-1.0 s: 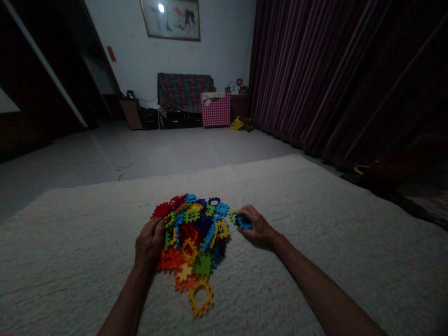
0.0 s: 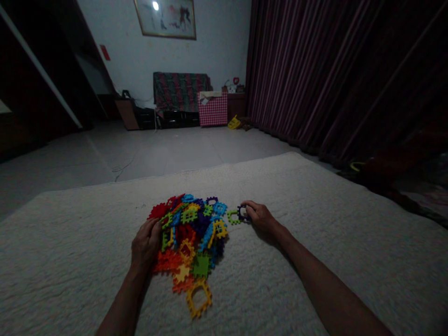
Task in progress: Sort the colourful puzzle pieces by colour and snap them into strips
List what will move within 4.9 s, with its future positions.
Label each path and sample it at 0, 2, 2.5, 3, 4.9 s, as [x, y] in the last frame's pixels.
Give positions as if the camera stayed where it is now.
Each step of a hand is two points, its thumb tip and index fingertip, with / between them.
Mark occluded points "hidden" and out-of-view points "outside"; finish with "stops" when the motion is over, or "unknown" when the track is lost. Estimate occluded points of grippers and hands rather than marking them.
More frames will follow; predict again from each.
pile of colourful puzzle pieces: [188, 233] [186, 234] [185, 230] [186, 233] [178, 242]
right hand: [247, 208]/[240, 207] [215, 230]/[216, 213] [203, 252]/[206, 229] [213, 210]/[215, 200] [206, 300]/[212, 254]

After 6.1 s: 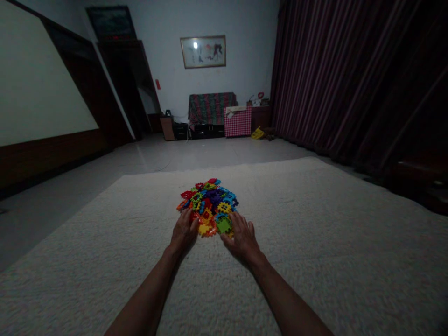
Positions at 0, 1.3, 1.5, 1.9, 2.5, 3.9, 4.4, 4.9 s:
right hand: [225, 233]/[229, 214] [226, 233]/[228, 214] [225, 233]/[228, 214] [225, 233]/[229, 214] [225, 233]/[228, 213] [227, 237]/[229, 218] [226, 236]/[228, 215] [226, 223]/[234, 208]

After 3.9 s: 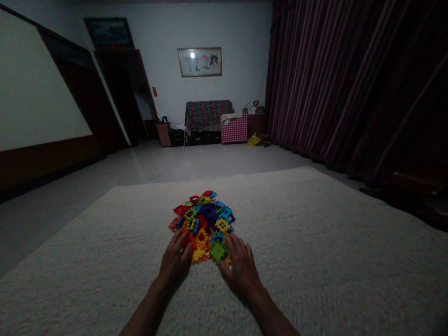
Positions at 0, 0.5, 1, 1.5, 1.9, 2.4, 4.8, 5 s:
right hand: [223, 260]/[225, 238] [221, 259]/[223, 235] [222, 244]/[230, 225] [211, 239]/[219, 221] [214, 234]/[212, 225] [223, 227]/[221, 222] [220, 234]/[216, 234] [219, 234]/[216, 234]

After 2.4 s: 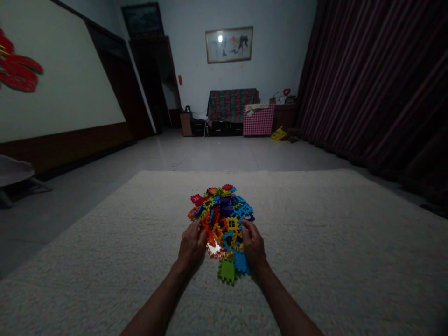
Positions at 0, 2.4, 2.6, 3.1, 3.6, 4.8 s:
orange puzzle piece: hidden hidden [193, 210] [200, 205] [243, 227] [275, 228]
right hand: [243, 226]/[240, 221] [239, 233]/[234, 232] [238, 233]/[234, 232] [244, 231]/[240, 228] [245, 229]/[243, 222] [273, 224]/[270, 214]

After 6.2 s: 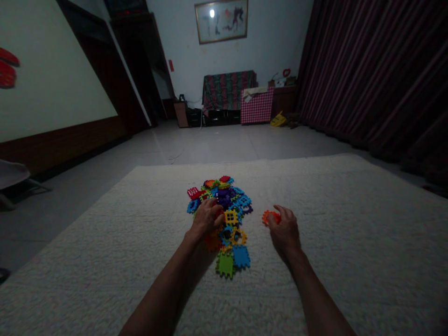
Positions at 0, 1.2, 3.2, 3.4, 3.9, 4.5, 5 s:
bunch of orange puzzle pieces: hidden hidden hidden hidden [196, 236] [211, 240] [282, 223]
right hand: [271, 214]/[272, 206] [270, 220]/[268, 212] [214, 258]/[209, 240] [216, 267]/[210, 243] [219, 242]/[216, 233] [222, 238]/[219, 231] [287, 219]/[289, 212]

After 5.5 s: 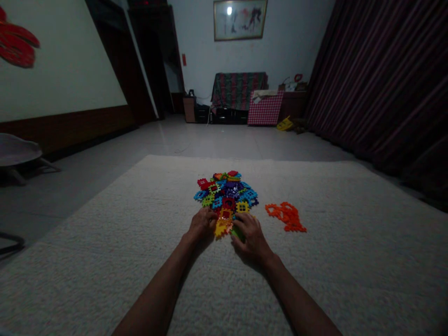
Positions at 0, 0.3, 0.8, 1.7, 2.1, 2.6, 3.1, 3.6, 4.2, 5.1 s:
orange window puzzle piece: hidden hidden hidden [231, 228] [231, 227] [231, 228] [239, 219] [238, 219] [270, 208] [290, 214]
right hand: [234, 235]/[231, 223] [235, 234]/[232, 226] [239, 235]/[233, 228] [238, 235]/[231, 230] [235, 235]/[231, 232] [237, 229]/[232, 227] [246, 220]/[242, 219] [247, 218]/[243, 216] [275, 209]/[274, 207] [246, 239]/[246, 218]

